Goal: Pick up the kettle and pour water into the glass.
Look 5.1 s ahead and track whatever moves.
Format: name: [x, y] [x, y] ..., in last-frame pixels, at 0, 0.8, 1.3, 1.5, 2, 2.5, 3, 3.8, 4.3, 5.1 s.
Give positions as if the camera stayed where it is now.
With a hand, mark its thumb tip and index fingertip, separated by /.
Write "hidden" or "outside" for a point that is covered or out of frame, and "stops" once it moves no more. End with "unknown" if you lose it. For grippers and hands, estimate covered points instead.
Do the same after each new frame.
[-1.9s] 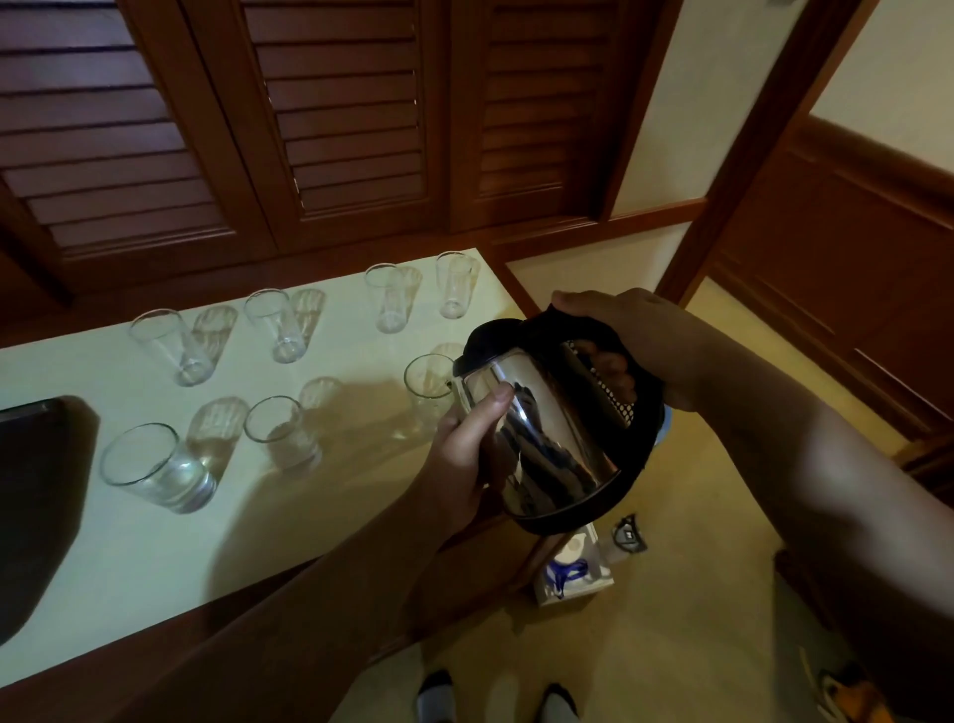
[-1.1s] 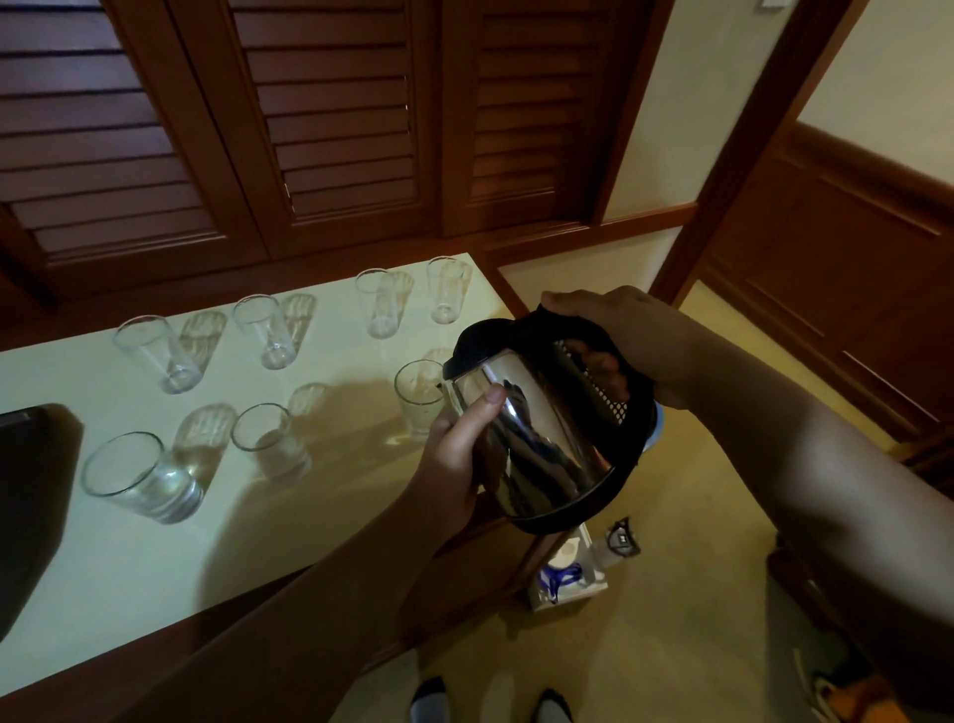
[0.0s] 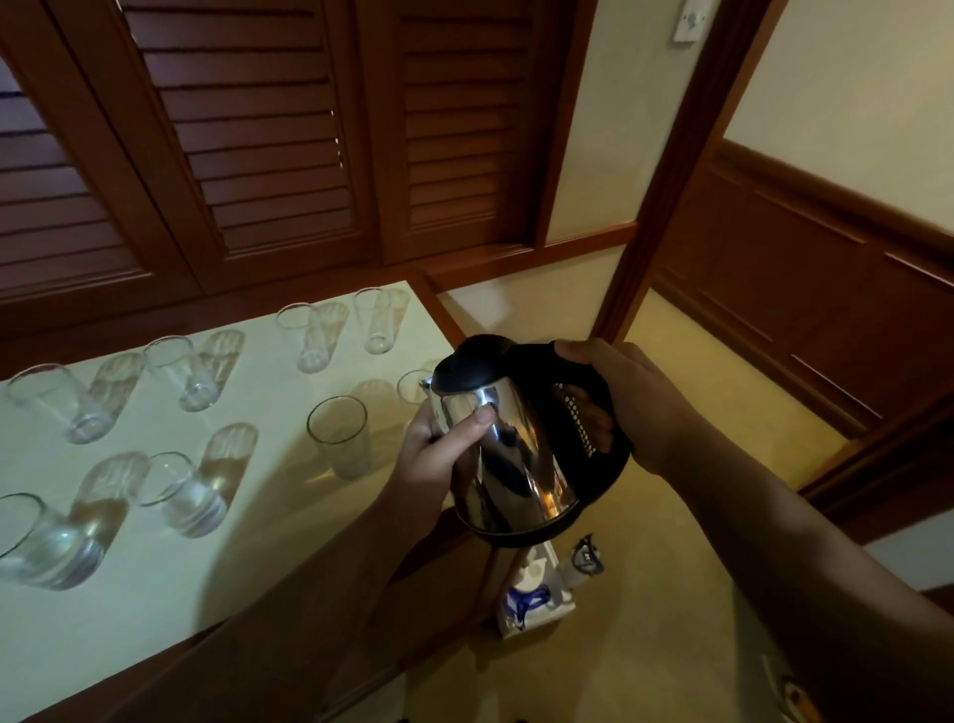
stainless steel electric kettle with black handle: [510, 441] [521, 411] [525, 404] [527, 405] [528, 407] [526, 408] [525, 408] [495, 370] [482, 294] [454, 280]
left hand: [489, 416]/[491, 400] [475, 368]/[496, 387] [478, 367]/[506, 375] [474, 372]/[508, 376] [477, 364]/[506, 374] [475, 369]/[507, 381] [474, 366]/[509, 376] [504, 344]/[472, 331] [490, 274]/[450, 267] [460, 258]/[441, 281]
right hand: [560, 346]/[572, 410] [514, 303]/[547, 351] [510, 298]/[549, 340] [510, 297]/[549, 340] [509, 297]/[548, 340] [504, 298]/[543, 341] [502, 298]/[542, 344] [571, 296]/[586, 355] [531, 214]/[539, 263] [430, 198]/[469, 222]

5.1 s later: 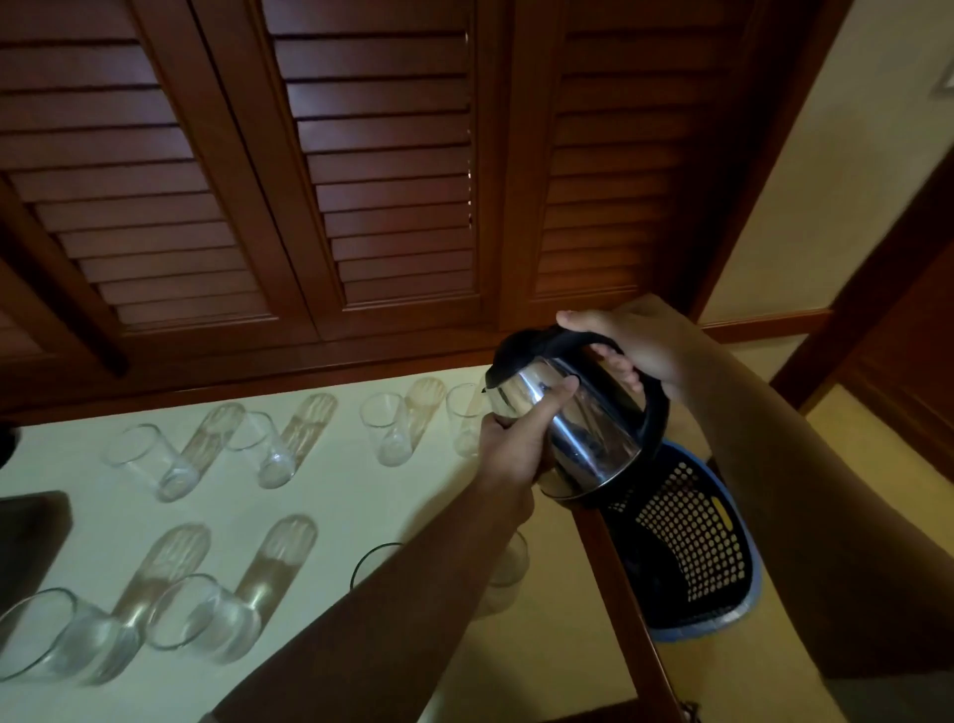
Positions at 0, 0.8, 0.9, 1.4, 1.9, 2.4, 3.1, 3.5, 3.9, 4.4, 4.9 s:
stainless steel electric kettle with black handle: [569, 419] [567, 406] [568, 407] [571, 408] [575, 409] [574, 422] [501, 412] [448, 414] [431, 425] stops
left hand: [583, 392]/[553, 402] [569, 374]/[549, 395] [570, 377]/[544, 399] [575, 372]/[554, 395] [579, 370]/[567, 392] [583, 396]/[567, 423] [510, 385]/[480, 391] [443, 384]/[438, 410] [422, 384]/[449, 422] [411, 381]/[447, 412] [430, 386]/[446, 419]
right hand: [556, 315]/[603, 354] [539, 307]/[590, 337] [540, 308]/[591, 337] [540, 307]/[592, 338] [544, 306]/[597, 337] [571, 316]/[615, 357] [518, 307]/[551, 356] [422, 302]/[466, 349] [396, 308]/[441, 353] [394, 306]/[438, 350] [392, 304]/[436, 342]

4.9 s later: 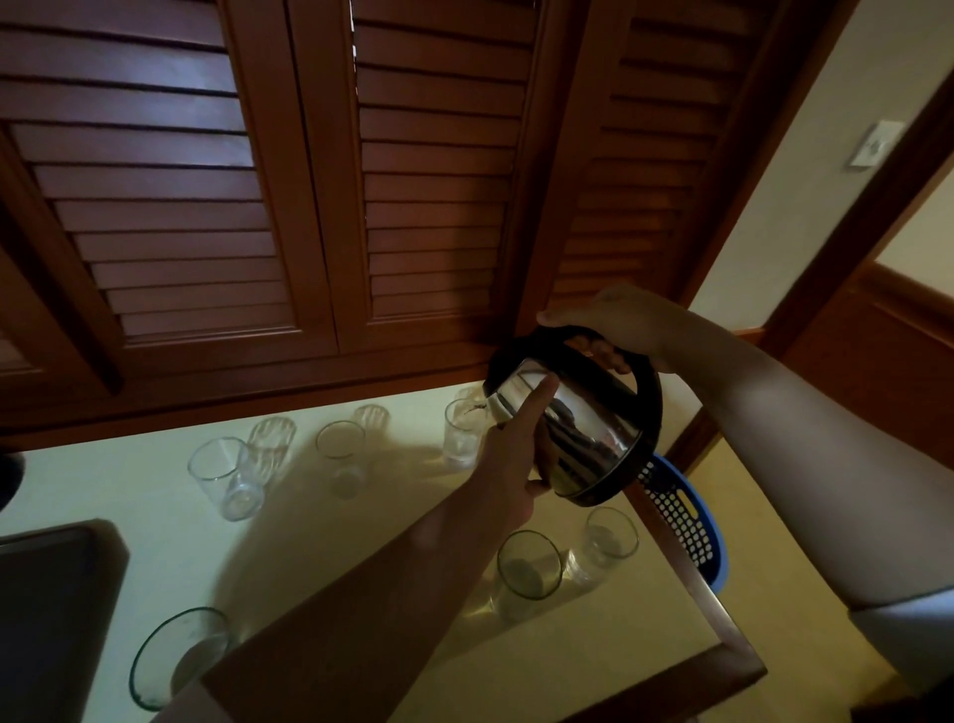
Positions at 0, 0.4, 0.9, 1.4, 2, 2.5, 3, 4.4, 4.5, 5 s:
stainless steel electric kettle with black handle: [569, 417] [570, 419] [576, 430] [533, 441] [429, 456] [417, 458] [410, 454] [394, 480] [385, 479] [314, 475]
left hand: [561, 387]/[563, 416] [562, 387]/[563, 416] [581, 398]/[564, 424] [536, 424]/[524, 429] [424, 417]/[417, 435] [407, 419]/[418, 446] [400, 411]/[405, 454] [394, 447]/[375, 477] [382, 448]/[374, 469] [296, 448]/[310, 453]
right hand: [540, 316]/[578, 347] [538, 315]/[581, 348] [570, 328]/[603, 374] [560, 347]/[566, 382] [404, 344]/[449, 391] [365, 344]/[410, 385] [354, 339]/[408, 370] [397, 365]/[430, 422] [388, 368]/[423, 424] [290, 340]/[327, 409]

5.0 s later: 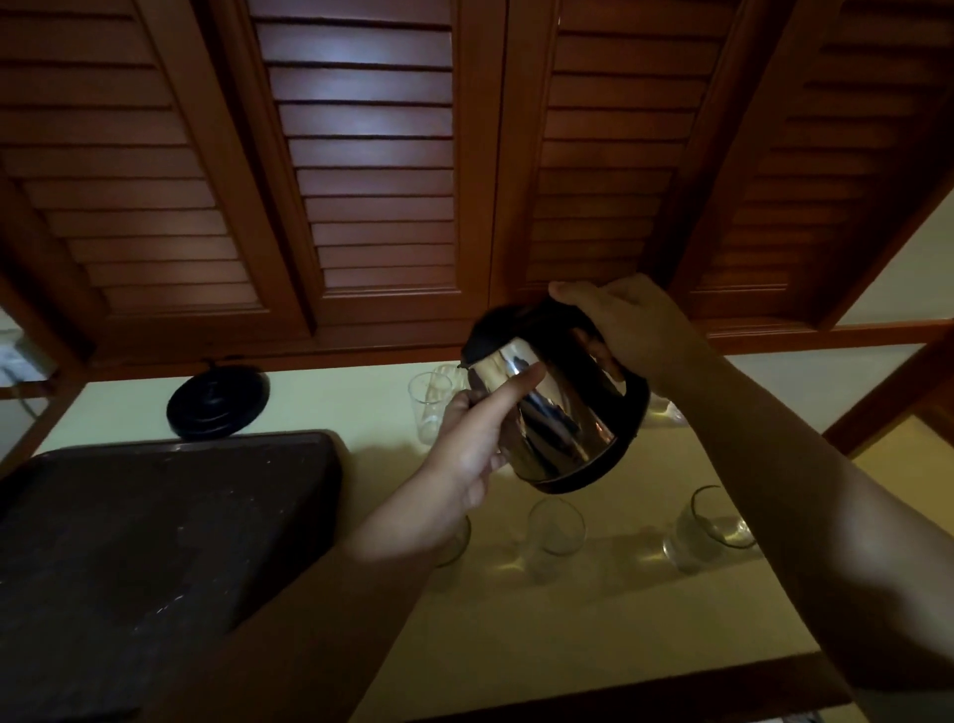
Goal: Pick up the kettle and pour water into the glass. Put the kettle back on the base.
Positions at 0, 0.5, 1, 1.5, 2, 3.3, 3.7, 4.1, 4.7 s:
stainless steel electric kettle with black handle: [549, 400] [513, 391] [516, 382] [517, 380] [514, 379] [518, 377] [394, 380] [234, 384] [85, 377]
left hand: [542, 373]/[519, 387] [498, 363]/[512, 391] [497, 349]/[504, 376] [494, 349]/[507, 375] [492, 345]/[503, 370] [523, 374]/[480, 388] [407, 407]/[349, 358] [216, 446]/[213, 351] [62, 436]/[101, 345]
right hand: [553, 277]/[572, 340] [468, 277]/[507, 315] [456, 272]/[497, 302] [453, 275]/[494, 300] [447, 276]/[490, 298] [559, 256]/[582, 324] [455, 284]/[485, 353] [324, 288]/[330, 357] [206, 312]/[175, 349]

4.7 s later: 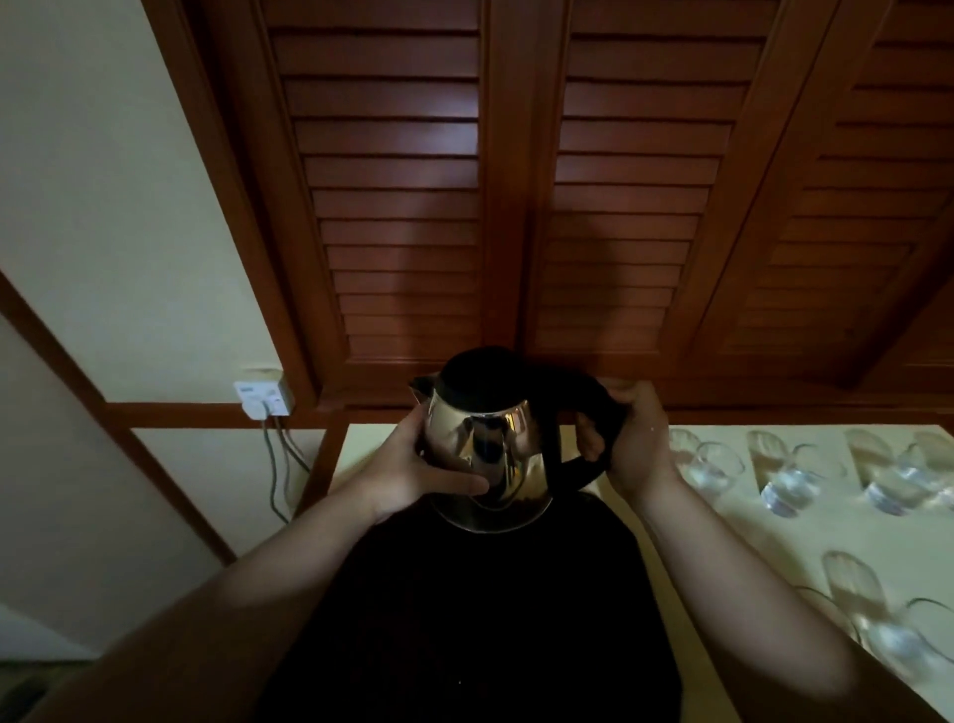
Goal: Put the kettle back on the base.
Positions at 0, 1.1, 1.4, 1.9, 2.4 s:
stainless steel electric kettle with black handle: [487, 440] [471, 403] [475, 403] [485, 404] [469, 415]
left hand: [478, 495]/[467, 406] [462, 444]/[448, 382] [482, 439]/[451, 380] [494, 440]/[453, 380] [469, 458]/[444, 390]
right hand: [608, 388]/[587, 422] [552, 354]/[544, 377] [552, 349]/[546, 371] [566, 358]/[545, 372] [551, 371]/[538, 394]

